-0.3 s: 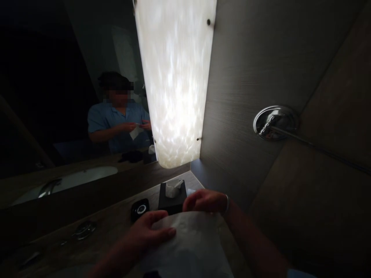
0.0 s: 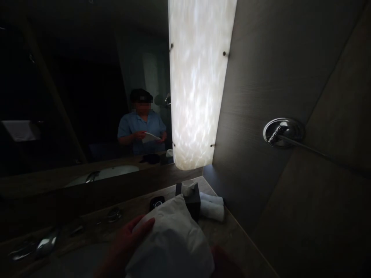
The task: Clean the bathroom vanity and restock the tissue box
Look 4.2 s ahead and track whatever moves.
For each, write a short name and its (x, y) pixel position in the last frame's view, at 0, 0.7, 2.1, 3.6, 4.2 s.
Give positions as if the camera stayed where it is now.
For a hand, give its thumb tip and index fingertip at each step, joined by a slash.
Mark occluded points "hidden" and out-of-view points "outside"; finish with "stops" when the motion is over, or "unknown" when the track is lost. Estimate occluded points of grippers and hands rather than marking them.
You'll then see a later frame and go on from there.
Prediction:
white tissue: (171, 241) outside (190, 189) (185, 193) (188, 192)
left hand: (157, 217)/(154, 221) outside (188, 194)/(189, 192) (184, 203)/(187, 196) (185, 186)/(186, 191)
right hand: (215, 238)/(202, 253) outside/(214, 263) (193, 194)/(194, 176) (191, 200)/(189, 197) (191, 191)/(188, 186)

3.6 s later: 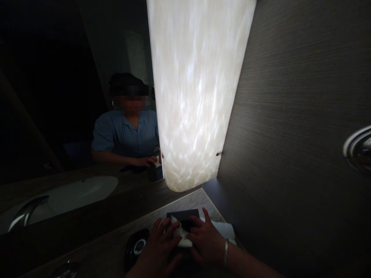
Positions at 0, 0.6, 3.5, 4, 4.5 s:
white tissue: (182, 234) (185, 232) (181, 261) stops
chrome faucet handle: (65, 272) (65, 272) outside outside outside
left hand: (179, 256)/(184, 239) (182, 223)/(182, 229) unknown
right hand: (192, 252)/(188, 243) (190, 232)/(186, 220) outside unknown

